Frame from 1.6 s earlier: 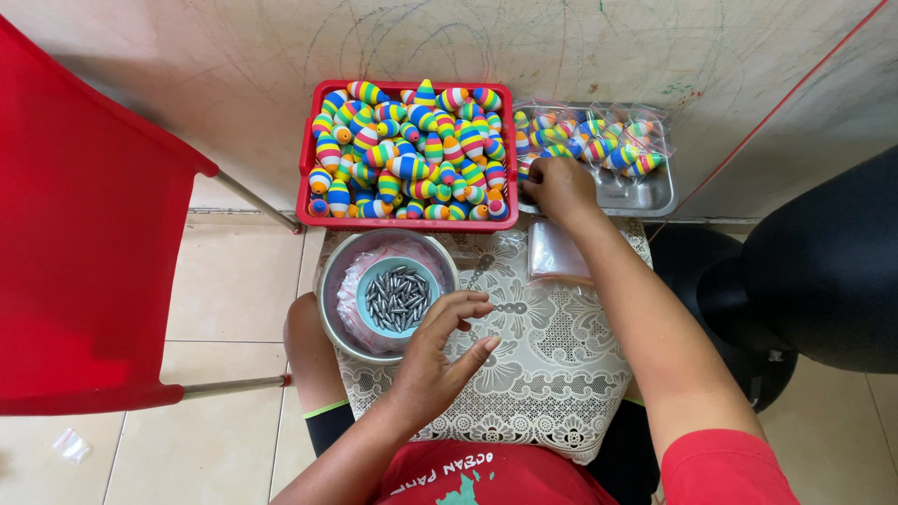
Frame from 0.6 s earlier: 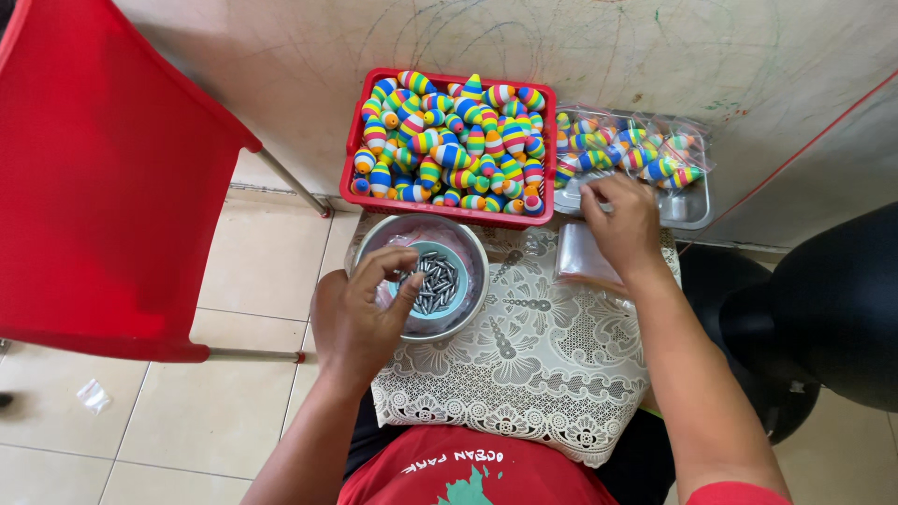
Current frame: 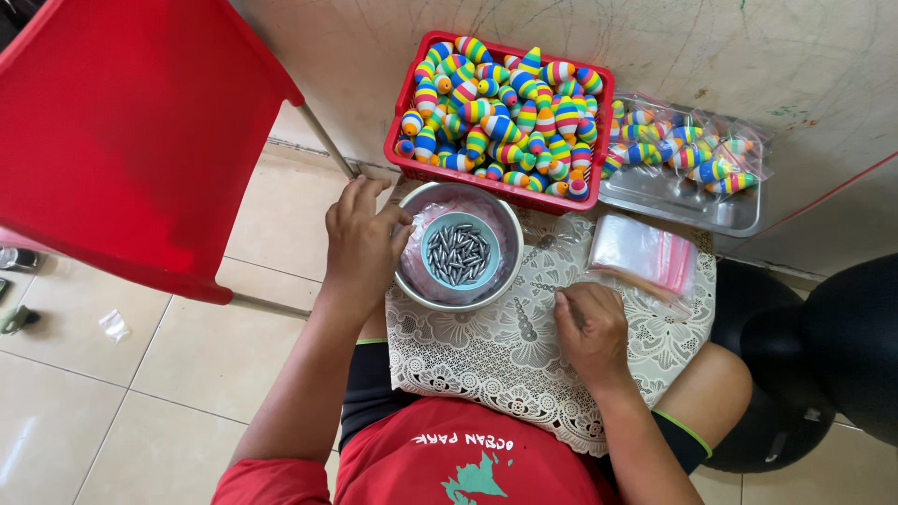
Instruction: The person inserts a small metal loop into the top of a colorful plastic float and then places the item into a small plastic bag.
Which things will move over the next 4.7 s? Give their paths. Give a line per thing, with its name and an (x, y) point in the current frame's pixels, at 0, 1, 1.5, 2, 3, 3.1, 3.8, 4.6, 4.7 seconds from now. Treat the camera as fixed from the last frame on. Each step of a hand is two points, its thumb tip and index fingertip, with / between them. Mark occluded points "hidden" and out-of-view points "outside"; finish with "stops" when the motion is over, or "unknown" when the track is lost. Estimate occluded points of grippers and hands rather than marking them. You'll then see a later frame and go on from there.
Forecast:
small clear zip bag: hidden hidden hidden hidden (487, 198) (489, 196) (548, 263) (582, 273) (582, 272)
left hand: (408, 230)/(404, 225) (502, 242)/(481, 218) (497, 237)/(482, 209) (482, 215)/(485, 219) (486, 172)/(484, 173) (482, 170)/(484, 166) (525, 256)/(529, 241) (539, 287)/(539, 254) (552, 293)/(555, 256)
right hand: (563, 291)/(558, 297) (553, 297)/(550, 300) (553, 296)/(550, 299) (555, 295)/(552, 300) (554, 296)/(552, 301) (555, 296)/(552, 299) (567, 288)/(566, 285) (625, 286)/(618, 290) (628, 285)/(617, 295)

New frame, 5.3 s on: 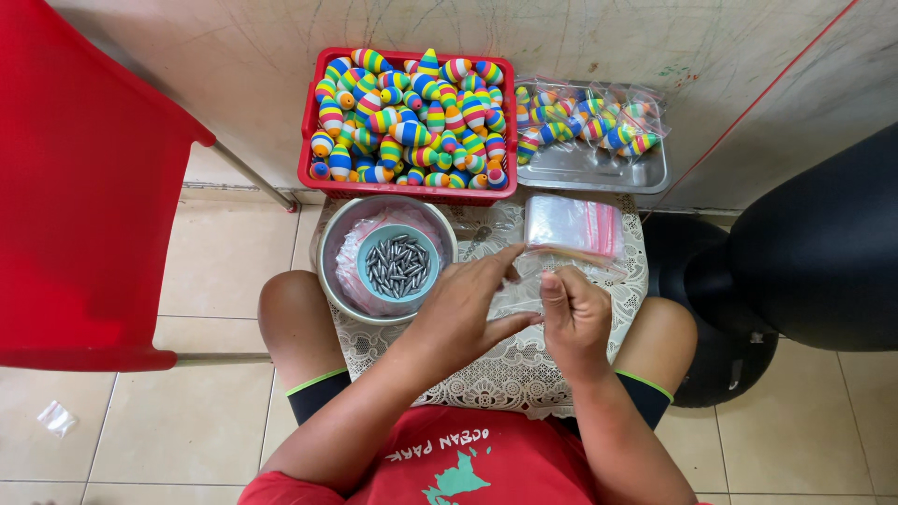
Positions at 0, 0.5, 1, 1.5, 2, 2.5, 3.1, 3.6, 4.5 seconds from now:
small clear zip bag: (523, 285) (518, 281) (514, 283) (511, 286) (499, 291) (504, 295) (491, 294) (500, 288) (498, 301)
left hand: (537, 319)/(523, 245) (492, 273)/(492, 274) (528, 334)/(520, 256) (510, 307)/(508, 278) (503, 309)/(505, 274) (511, 312)/(512, 273) (494, 305)/(494, 292) (501, 292)/(494, 290) (509, 320)/(493, 294)
right hand: (556, 274)/(551, 316) (558, 275)/(544, 296) (530, 278)/(530, 303) (508, 315)/(547, 277) (497, 319)/(525, 293) (494, 311)/(494, 305) (511, 304)/(505, 292) (522, 317)/(537, 286) (529, 302)/(511, 305)

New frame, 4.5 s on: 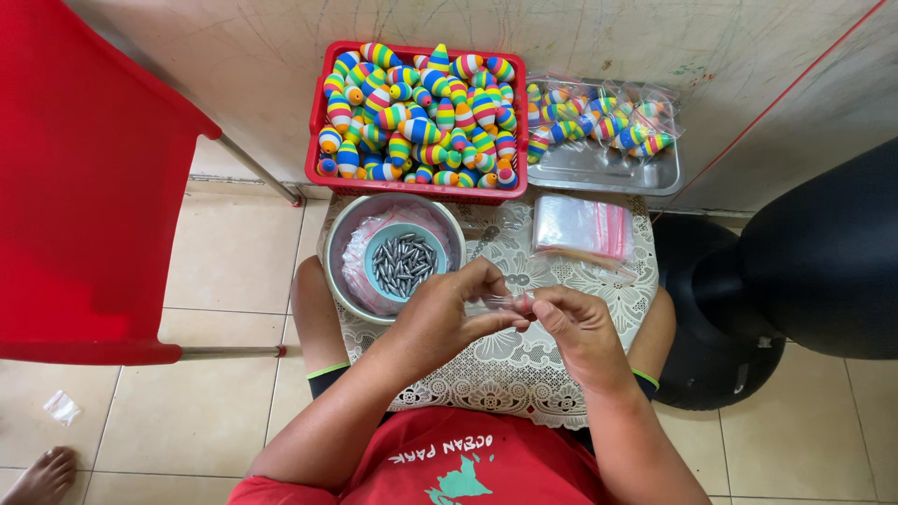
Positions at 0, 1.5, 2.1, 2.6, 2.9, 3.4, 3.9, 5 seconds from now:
small clear zip bag: (508, 302) (507, 283) (511, 286) (494, 290) (491, 300) (485, 301) (481, 290) (469, 272)
left hand: (519, 322)/(504, 294) (512, 300)/(513, 261) (511, 305)/(514, 271) (476, 284)/(479, 287) (470, 284)/(473, 289) (469, 285)/(474, 287) (491, 315)/(483, 248) (483, 276)/(484, 249)
right hand: (539, 303)/(521, 306) (502, 307)/(496, 283) (506, 303)/(499, 294) (520, 298)/(510, 302) (510, 308)/(510, 302) (515, 301)/(506, 300) (496, 307)/(481, 285) (469, 294)/(463, 269)

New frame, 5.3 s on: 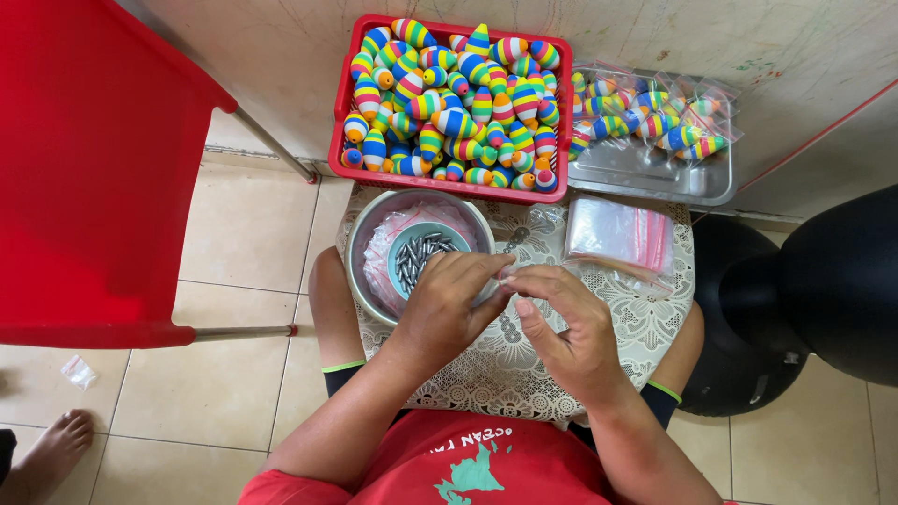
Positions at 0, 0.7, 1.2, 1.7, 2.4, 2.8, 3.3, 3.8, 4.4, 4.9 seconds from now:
striped float with blue and white bands and orange tip: (457, 123) (457, 123) (457, 123) (457, 123) (448, 121) (458, 116) (533, 197) (562, 262) (547, 271) (533, 281)
small clear zip bag: (500, 279) (498, 283) (487, 287) (476, 273) (477, 276) (478, 275) (488, 267) (522, 276) (520, 280) (536, 283)
left hand: (512, 285)/(514, 258) (512, 299)/(510, 262) (506, 302)/(499, 266) (491, 288)/(478, 247) (494, 291)/(483, 250) (494, 292)/(483, 248) (504, 284)/(488, 241) (537, 290)/(524, 245) (547, 292)/(544, 245) (546, 295)/(552, 255)
right hand: (521, 299)/(505, 280) (512, 297)/(496, 285) (499, 290)/(494, 291) (536, 202)/(538, 191) (449, 146)/(443, 92) (454, 132)/(453, 80) (529, 223)/(557, 185) (560, 276)/(600, 252) (550, 289)/(582, 267) (532, 294)/(553, 275)

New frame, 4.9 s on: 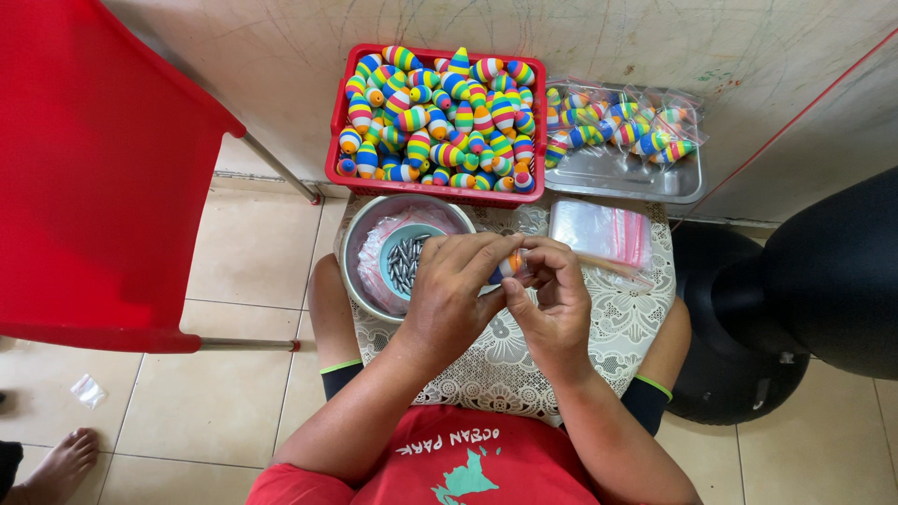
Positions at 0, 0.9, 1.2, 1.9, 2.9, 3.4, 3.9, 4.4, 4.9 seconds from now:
striped float with blue and white bands and orange tip: (508, 265) (491, 257) (482, 269) (501, 280) (492, 277) (499, 277) (487, 283) (496, 275) (492, 274)
left hand: (520, 277)/(522, 238) (503, 276)/(499, 252) (501, 282)/(493, 257) (511, 258)/(514, 254) (505, 257)/(502, 247) (508, 262)/(510, 258) (513, 270)/(515, 261) (494, 255)/(503, 257) (507, 260)/(507, 262)
right hand: (508, 277)/(527, 261) (528, 276)/(518, 276) (521, 276)/(510, 279) (525, 276)/(542, 244) (519, 272)/(514, 279) (519, 275)/(522, 277) (521, 268)/(517, 272) (515, 276)/(516, 273) (518, 276)/(519, 278)

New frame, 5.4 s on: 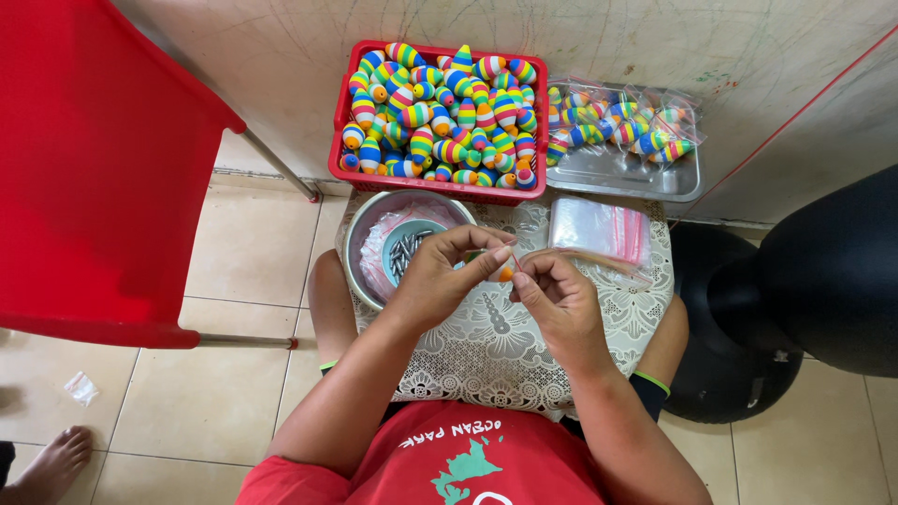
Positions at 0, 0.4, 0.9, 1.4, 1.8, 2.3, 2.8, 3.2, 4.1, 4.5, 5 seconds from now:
left hand: (509, 252)/(507, 250) (520, 267)/(517, 263) (521, 266)/(514, 268) (521, 262)/(515, 267) (492, 237)/(495, 244) (500, 246)/(499, 247) (518, 262)/(512, 262) (517, 261)/(516, 259) (519, 264)/(514, 268) (515, 262)/(513, 274) (488, 243)/(490, 252)
right hand: (517, 274)/(518, 281) (519, 273)/(517, 272) (518, 275)/(516, 274) (517, 275)/(515, 275) (521, 273)/(523, 268) (523, 272)/(527, 270) (522, 269)/(523, 269) (518, 268)/(517, 267) (517, 271)/(518, 271) (517, 280)/(516, 280) (511, 292)/(514, 299)

